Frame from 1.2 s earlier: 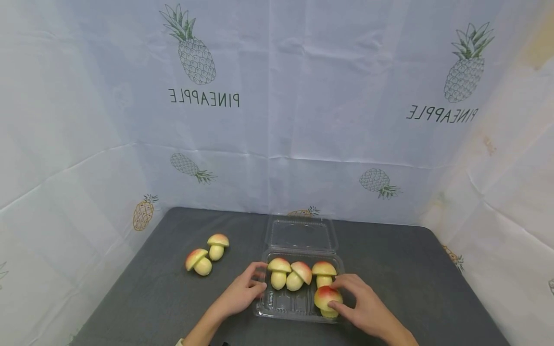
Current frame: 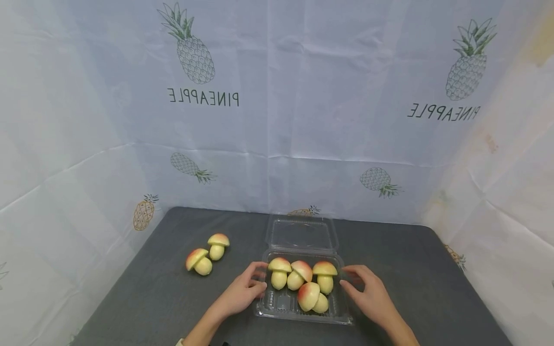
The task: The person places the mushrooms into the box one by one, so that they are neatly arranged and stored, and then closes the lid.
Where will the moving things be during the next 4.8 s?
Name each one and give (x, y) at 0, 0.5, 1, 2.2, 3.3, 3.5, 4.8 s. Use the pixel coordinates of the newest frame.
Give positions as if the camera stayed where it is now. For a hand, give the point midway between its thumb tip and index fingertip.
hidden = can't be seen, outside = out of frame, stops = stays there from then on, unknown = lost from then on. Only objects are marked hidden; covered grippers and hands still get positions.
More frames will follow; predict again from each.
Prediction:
toy mushroom with red-yellow cap: (199, 261) (199, 261) (199, 261) (199, 261) (200, 261) (201, 261) (238, 260)
left hand: (267, 278) (267, 278) (264, 274) (214, 257) (197, 255) (197, 254) (239, 253)

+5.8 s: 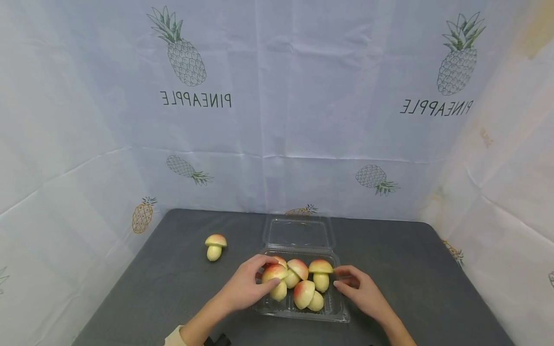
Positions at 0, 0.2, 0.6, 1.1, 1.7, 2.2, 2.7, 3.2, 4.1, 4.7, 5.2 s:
toy mushroom with red-yellow cap: (275, 281) (279, 284) (286, 291) (293, 292) (294, 295) (289, 299) stops
left hand: (279, 274) (284, 279) (291, 289) (298, 291) (300, 298) (291, 290) (269, 275) (247, 261) (222, 238) (214, 233) (216, 239)

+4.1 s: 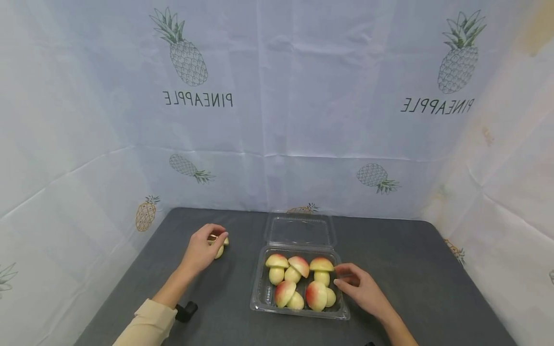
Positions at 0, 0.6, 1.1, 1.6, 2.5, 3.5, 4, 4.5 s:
toy mushroom with red-yellow cap: (219, 245) (219, 245) (218, 244) (221, 246) (236, 249) (255, 256) (264, 265) (271, 279)
left hand: (224, 236) (216, 231) (218, 237) (220, 239) (235, 243) (254, 250) (265, 259) (273, 275)

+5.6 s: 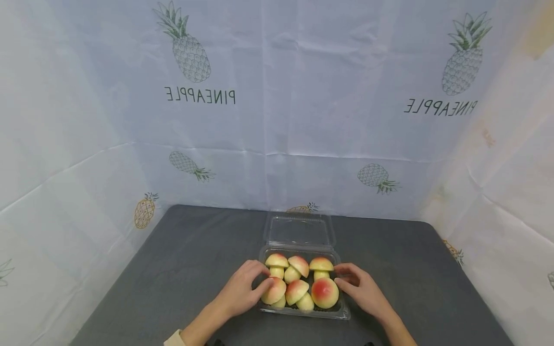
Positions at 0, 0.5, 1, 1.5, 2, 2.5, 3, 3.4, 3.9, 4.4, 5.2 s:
left hand: (271, 284) (265, 267) (261, 256) (260, 245) (262, 242) (266, 241) (265, 236) (265, 231) (265, 219) (261, 217) (258, 237)
right hand: (335, 276) (338, 271) (341, 262) (342, 250) (338, 246) (335, 246) (338, 242) (338, 237) (342, 225) (347, 221) (349, 244)

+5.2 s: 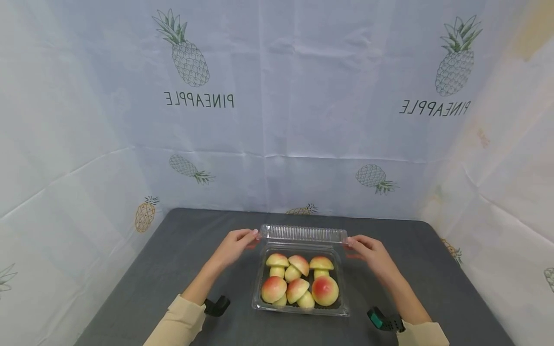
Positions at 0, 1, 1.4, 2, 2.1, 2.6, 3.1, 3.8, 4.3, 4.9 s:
left hand: (258, 238) (259, 263) (260, 267) (261, 265) (261, 265) (258, 266) (264, 280) (264, 278) (266, 274) (267, 270)
right hand: (347, 244) (343, 266) (341, 273) (341, 270) (340, 270) (341, 270) (340, 270) (345, 282) (340, 282) (339, 281)

